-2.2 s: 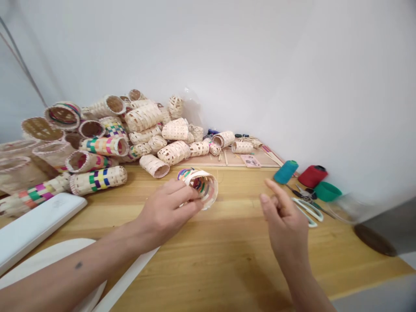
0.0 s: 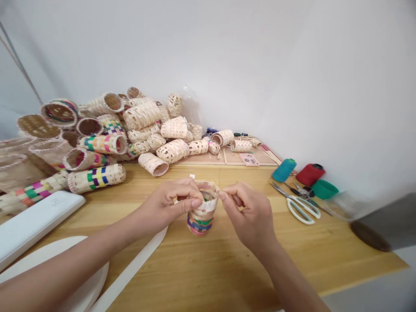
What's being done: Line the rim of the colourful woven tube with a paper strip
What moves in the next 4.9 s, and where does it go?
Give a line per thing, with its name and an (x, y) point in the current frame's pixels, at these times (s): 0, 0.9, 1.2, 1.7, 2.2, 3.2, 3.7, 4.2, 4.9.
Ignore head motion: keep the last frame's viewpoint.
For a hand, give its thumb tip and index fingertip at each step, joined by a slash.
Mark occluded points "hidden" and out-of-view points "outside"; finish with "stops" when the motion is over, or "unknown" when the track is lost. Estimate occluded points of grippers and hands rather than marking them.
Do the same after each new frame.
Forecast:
colourful woven tube: (202, 211) (198, 205) (198, 204) (198, 203) (201, 201) (194, 190) (196, 185) (202, 196) (201, 210)
short white paper strip: (208, 205) (203, 196) (200, 195) (200, 191) (204, 193) (197, 178) (195, 179) (203, 190) (205, 205)
left hand: (203, 201)/(200, 213) (199, 195)/(202, 201) (201, 197)/(203, 201) (197, 191)/(197, 197) (199, 193)/(201, 199) (191, 180)/(190, 187) (187, 178)/(187, 185) (193, 190)/(194, 198) (199, 203)/(195, 212)
right hand: (223, 192)/(223, 204) (211, 201)/(212, 196) (215, 190)/(211, 194) (210, 228)/(204, 228) (217, 199)/(214, 199) (241, 250)/(241, 251) unknown

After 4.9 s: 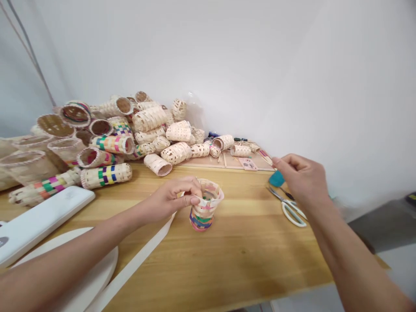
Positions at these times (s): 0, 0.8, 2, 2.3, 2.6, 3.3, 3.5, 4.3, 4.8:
colourful woven tube: (205, 206) (204, 211) (198, 214) (199, 213) (204, 201) (210, 197) (211, 199) (209, 203) (208, 198)
short white paper strip: (208, 202) (208, 204) (200, 200) (201, 202) (205, 204) (212, 213) (212, 214) (208, 209) (207, 207)
needle with thread: hidden hidden hidden hidden hidden (226, 205) (228, 197) (241, 196) (232, 227)
left hand: (203, 200)/(199, 208) (204, 200)/(201, 209) (206, 201)/(205, 209) (209, 210)/(207, 209) (206, 206)/(205, 211) (207, 211)/(206, 216) (206, 212)/(203, 217) (205, 206)/(202, 210) (205, 205)/(202, 209)
right hand: (274, 160)/(280, 173) (230, 197)/(224, 192) (209, 198)/(206, 197) (208, 201)/(212, 208) (231, 192)/(225, 187) (231, 203)/(236, 215) (234, 195)/(240, 210) (247, 196)/(251, 211) (236, 225)/(239, 241)

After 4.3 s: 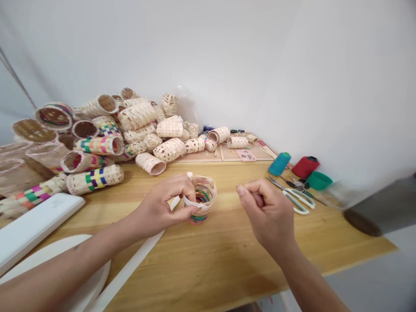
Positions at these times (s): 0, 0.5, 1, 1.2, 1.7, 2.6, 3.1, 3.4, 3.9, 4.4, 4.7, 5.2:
colourful woven tube: (202, 199) (201, 194) (192, 179) (191, 180) (187, 178) (195, 188) (189, 184) (190, 183) (189, 180) (194, 182) (195, 182) (195, 187)
short white paper strip: (201, 205) (200, 204) (203, 195) (203, 195) (199, 190) (191, 191) (190, 181) (198, 173) (198, 177) (197, 191) (199, 190) (201, 193)
needle with thread: (236, 188) (226, 223) (234, 190) (225, 194) (203, 189) (208, 191) (205, 200) (214, 191) (200, 202) (192, 205) hidden hidden
left hand: (197, 203)/(194, 207) (198, 202)/(195, 206) (192, 198)/(194, 200) (193, 199)/(195, 202) (192, 193)/(191, 198) (196, 192)/(191, 196) (190, 185)/(186, 188) (190, 183)/(186, 187) (191, 182)/(192, 187) (197, 190)/(199, 195) (197, 188)/(198, 194) (199, 193)/(201, 199)
right hand: (243, 188)/(248, 204) (231, 221)/(235, 238) (236, 189)/(238, 201) (231, 191)/(232, 198) (203, 189)/(205, 193) (212, 190)/(212, 196) (210, 197)/(211, 205) (217, 190)/(218, 196) (204, 202)/(203, 208) (197, 208)/(196, 216) (195, 220)/(190, 219) (212, 191)/(203, 187)

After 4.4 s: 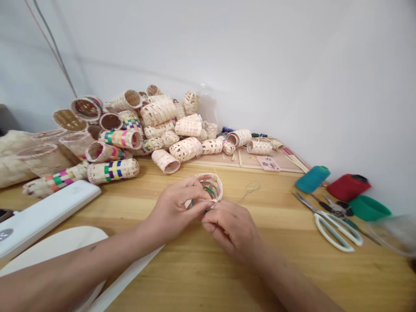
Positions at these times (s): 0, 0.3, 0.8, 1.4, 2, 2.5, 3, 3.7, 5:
colourful woven tube: (209, 190) (209, 191) (209, 197) (214, 199) (208, 199) (212, 195) (213, 193) (215, 193) (209, 221)
short white paper strip: (211, 202) (213, 200) (216, 206) (215, 212) (220, 202) (216, 209) (212, 206) (211, 206) (216, 213)
left hand: (211, 200)/(212, 206) (211, 198)/(212, 205) (213, 205)/(215, 212) (210, 208)/(220, 216) (208, 199)/(209, 206) (214, 206)/(211, 213) (214, 205)/(212, 213) (209, 212)/(219, 210) (216, 215)/(218, 221)
right hand: (209, 222)/(207, 232) (206, 239)/(200, 236) (229, 206)/(219, 199) (229, 209)/(221, 211) (230, 206)/(227, 213) (226, 214)/(220, 218) (220, 208)/(216, 215) (220, 202)/(219, 206) (224, 210)/(221, 211)

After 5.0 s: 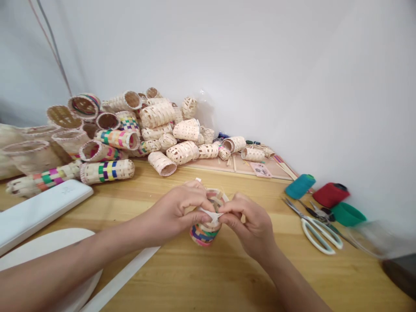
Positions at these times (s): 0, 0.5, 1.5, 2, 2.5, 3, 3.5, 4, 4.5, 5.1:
colourful woven tube: (207, 224) (209, 224) (206, 227) (207, 227) (209, 227) (206, 201) (205, 189) stops
short white paper strip: (213, 216) (212, 210) (211, 213) (211, 212) (211, 210) (207, 197) stops
needle with thread: hidden hidden hidden hidden hidden (222, 196) (213, 205) stops
left hand: (213, 218)/(215, 223) (212, 214)/(211, 217) (214, 217)/(211, 218) (216, 220)/(213, 219) (220, 218)/(214, 218) (208, 198)/(208, 205) stops
right hand: (220, 213)/(218, 213) (228, 213)/(226, 217) (219, 214)/(218, 220) (217, 210)/(219, 212) (219, 209)/(224, 219) (230, 206)/(223, 197) (219, 208)/(214, 212) (219, 207)/(214, 212) (218, 207)/(215, 215) (219, 209)/(217, 216)

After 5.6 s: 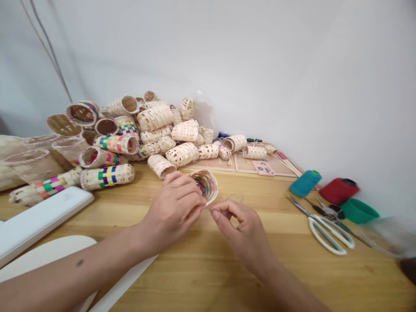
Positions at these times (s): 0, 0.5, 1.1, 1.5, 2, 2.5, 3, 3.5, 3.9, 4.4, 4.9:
colourful woven tube: (203, 187) (204, 189) (204, 190) (205, 194) (205, 188) (213, 210) (210, 221) (211, 220) (208, 225) (203, 225) (197, 240)
short white paper strip: (211, 199) (215, 201) (216, 202) (213, 188) (216, 186) (211, 225) (210, 233) (211, 232) (212, 232) (207, 226) (205, 221)
needle with thread: (210, 209) (209, 210) (215, 200) (212, 206) (216, 202) (325, 143) (216, 230) (254, 164) (223, 204) (280, 159) (206, 204)
left hand: (205, 201)/(205, 208) (209, 206)/(207, 214) (209, 206)/(213, 212) (210, 215)/(212, 224) (208, 216)/(220, 221) (205, 216)/(207, 224) (206, 223)/(212, 234) (205, 223)/(209, 230) (205, 227)/(209, 231) (203, 222)/(205, 222) (204, 223)/(204, 224)
right hand: (216, 211)/(213, 219) (212, 212)/(214, 220) (221, 206)/(215, 197) (216, 210)/(212, 213) (218, 202)/(214, 208) (331, 136)/(320, 145) (215, 228)/(215, 234) (263, 171)/(257, 164) (223, 205)/(230, 215) (284, 158)/(283, 160) (213, 209)/(208, 220)

